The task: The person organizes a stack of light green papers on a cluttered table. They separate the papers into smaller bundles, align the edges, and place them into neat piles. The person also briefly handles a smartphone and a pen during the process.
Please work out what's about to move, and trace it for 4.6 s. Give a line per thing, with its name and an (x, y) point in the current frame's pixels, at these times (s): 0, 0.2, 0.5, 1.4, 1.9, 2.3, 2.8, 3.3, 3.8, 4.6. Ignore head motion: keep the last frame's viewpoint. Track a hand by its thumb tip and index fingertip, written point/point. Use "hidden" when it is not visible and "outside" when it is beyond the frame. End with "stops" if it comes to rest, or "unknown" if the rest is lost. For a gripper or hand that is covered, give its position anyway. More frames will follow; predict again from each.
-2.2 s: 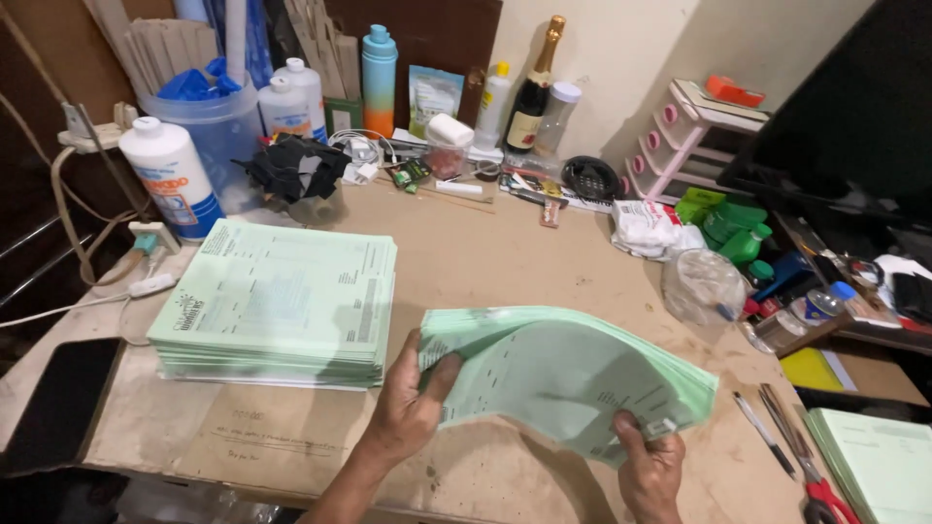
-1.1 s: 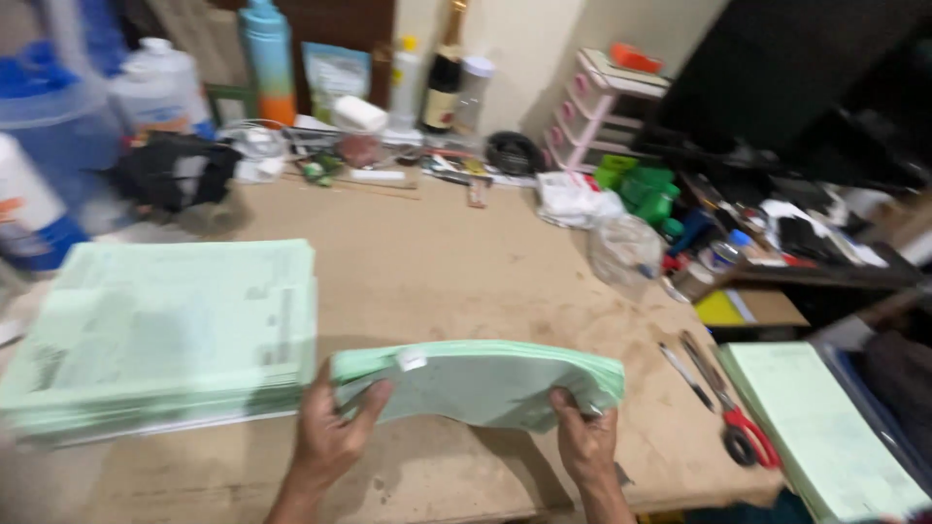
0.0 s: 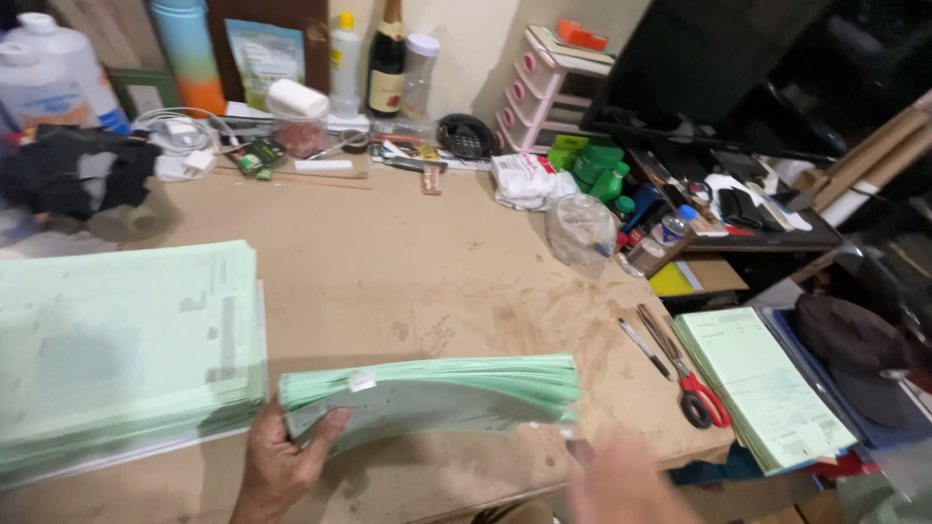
bundle of light green forms: (430, 396) (422, 398) (429, 398) (411, 412) (414, 411) (414, 406) (412, 412) (414, 413) (413, 416) (402, 421)
left hand: (341, 420)/(335, 393) (339, 419)/(333, 406) (341, 416)/(342, 404) (320, 434)/(318, 411) (320, 428)/(317, 402) (321, 427)/(319, 400) (320, 434)/(319, 405) (323, 428)/(323, 399) (320, 424)/(321, 395) (306, 422)/(298, 397)
right hand: (578, 480)/(597, 427) (609, 518)/(607, 488) outside/(578, 375) (562, 388)/(545, 361) (551, 364)/(566, 384) (541, 376)/(532, 382) (545, 376)/(526, 382) (550, 378)/(531, 388) (513, 419)/(508, 392) (507, 424)/(501, 395)

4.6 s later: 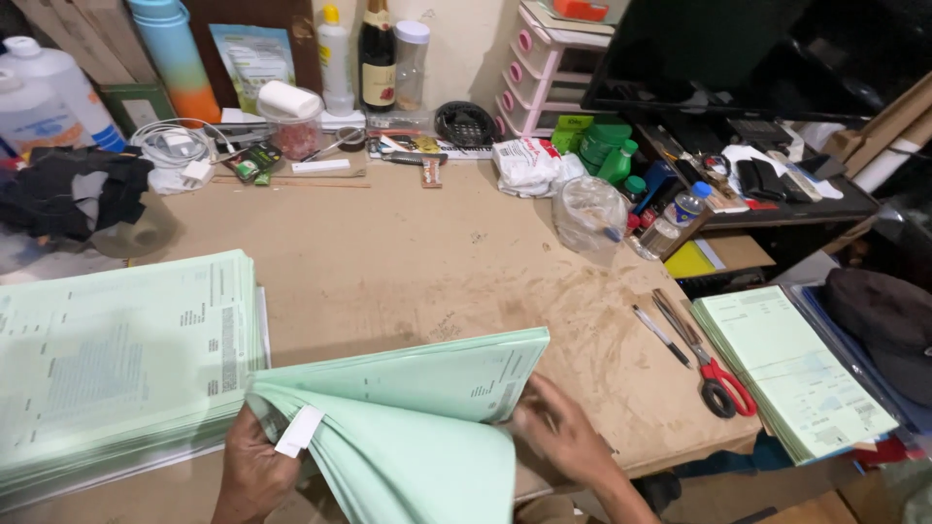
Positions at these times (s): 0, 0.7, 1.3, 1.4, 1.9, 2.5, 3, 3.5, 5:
bundle of light green forms: (408, 415) (457, 376) (416, 402) (416, 393) (421, 406) (412, 422) (383, 416) (451, 386) (467, 374)
left hand: (314, 419)/(306, 395) (376, 374)/(376, 338) (341, 441)/(325, 399) (335, 436)/(323, 404) (339, 443)/(316, 390) (332, 427)/(318, 403) (333, 415)/(322, 398) (355, 424)/(367, 352) (367, 409)/(364, 386)
right hand: (513, 415)/(507, 386) (537, 422)/(530, 415) (502, 419)/(520, 403) (519, 432)/(522, 393) (526, 403)/(519, 415) (531, 416)/(530, 367) (427, 415)/(415, 331) (521, 387)/(514, 370) (487, 381)/(486, 353)

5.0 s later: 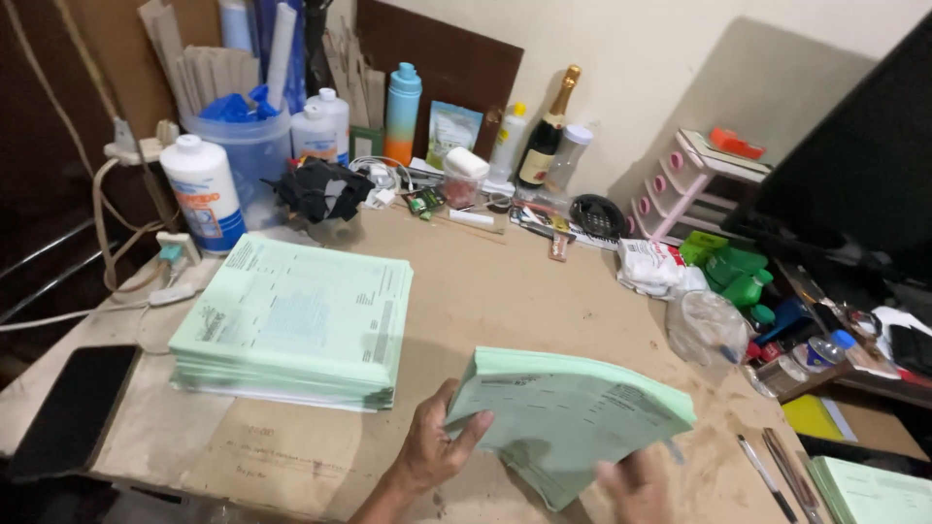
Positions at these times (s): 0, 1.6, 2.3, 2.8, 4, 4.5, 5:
bundle of light green forms: (571, 419) (559, 409) (560, 431) (564, 433) (533, 467) (549, 416) (557, 430)
left hand: (487, 413)/(484, 395) (475, 392)/(466, 380) (468, 401)/(464, 391) (465, 383)/(470, 356) (437, 416)/(451, 386) (459, 408)/(461, 398) (455, 409)/(460, 406)
right hand: (586, 434)/(586, 411) (623, 451)/(629, 431) (626, 462)/(627, 455) (639, 476)/(653, 485) (625, 491)/(626, 474) unknown

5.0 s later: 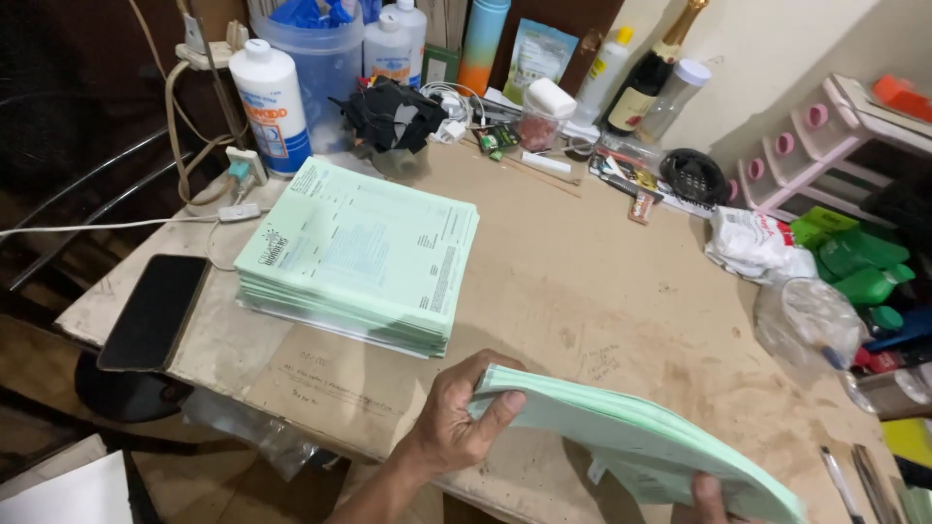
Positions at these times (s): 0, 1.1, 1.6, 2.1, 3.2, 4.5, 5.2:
bundle of light green forms: (633, 441) (615, 435) (626, 412) (653, 436) (642, 457) outside (651, 408)
left hand: (516, 395)/(519, 390) (561, 428)/(575, 395) (560, 415)/(572, 389) (571, 419)/(566, 371) (482, 369)/(511, 366) (594, 495)/(606, 492) (544, 385)/(539, 358)

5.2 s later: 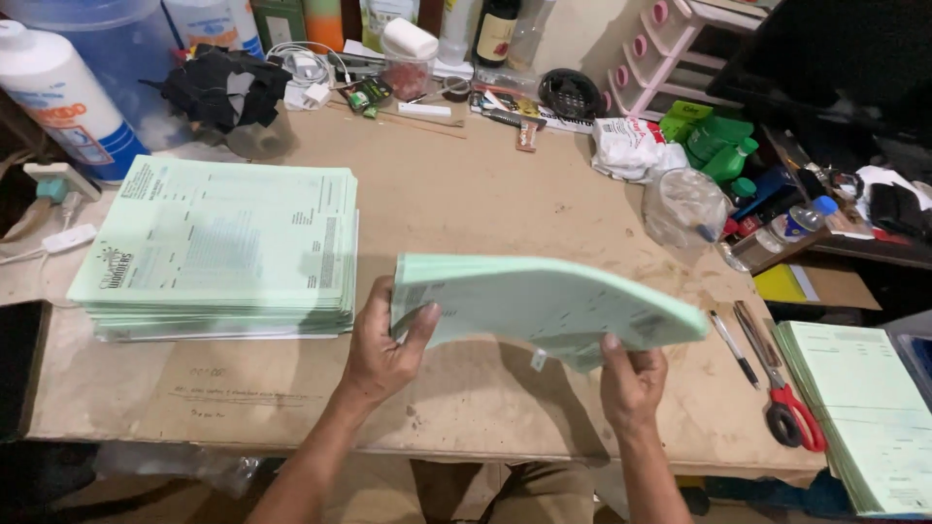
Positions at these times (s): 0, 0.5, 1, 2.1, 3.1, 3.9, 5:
bundle of light green forms: (542, 306) (531, 316) (490, 326) (532, 310) (580, 353) (583, 367) (569, 307)
left hand: (432, 311)/(428, 288) (424, 314)/(418, 300) (425, 326)/(423, 306) (443, 302)/(435, 281) (581, 370)/(586, 316) (591, 375)/(609, 332) (485, 301)/(491, 286)
right hand: (610, 341)/(614, 320) (610, 339)/(607, 334) (534, 325)/(555, 248) (564, 318)/(581, 346) (578, 352)/(561, 343) (583, 361)/(562, 349) (614, 322)/(605, 325)

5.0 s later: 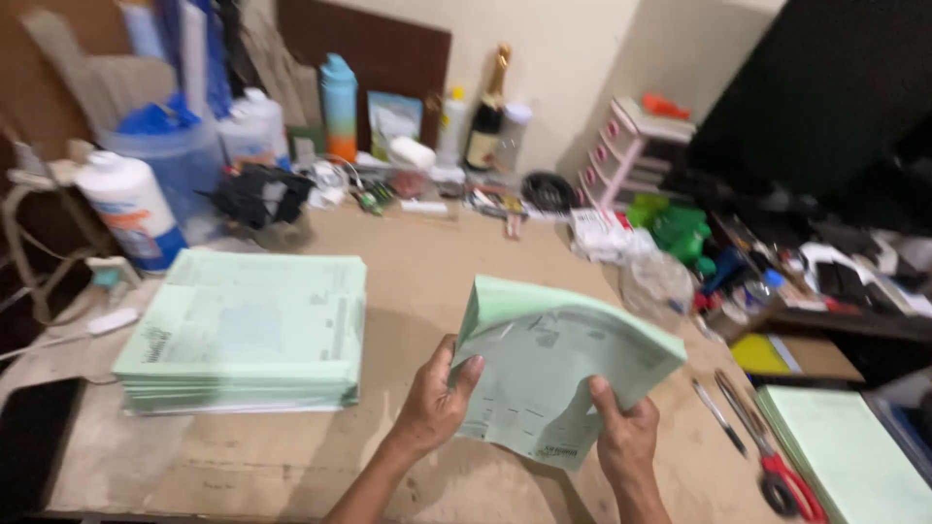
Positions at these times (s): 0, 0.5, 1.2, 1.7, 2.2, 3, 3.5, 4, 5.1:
bundle of light green forms: (553, 367) (534, 367) (520, 429) (530, 314) (546, 271) (544, 321) (550, 282) (557, 301) (557, 289)
left hand: (478, 360)/(484, 349) (458, 365)/(466, 347) (468, 398)/(471, 390) (487, 294)/(478, 287) (507, 260)/(490, 252) (490, 227)/(491, 225) (513, 224)/(523, 207) (650, 294)/(649, 257) (527, 278)/(530, 262)
right hand: (596, 381)/(590, 386) (573, 378)/(571, 374) (556, 405)/(550, 404) (554, 295)/(558, 301) (564, 261)/(570, 268) (583, 304)/(578, 309) (574, 265)/(574, 268) (609, 294)/(607, 293) (576, 276)/(576, 279)

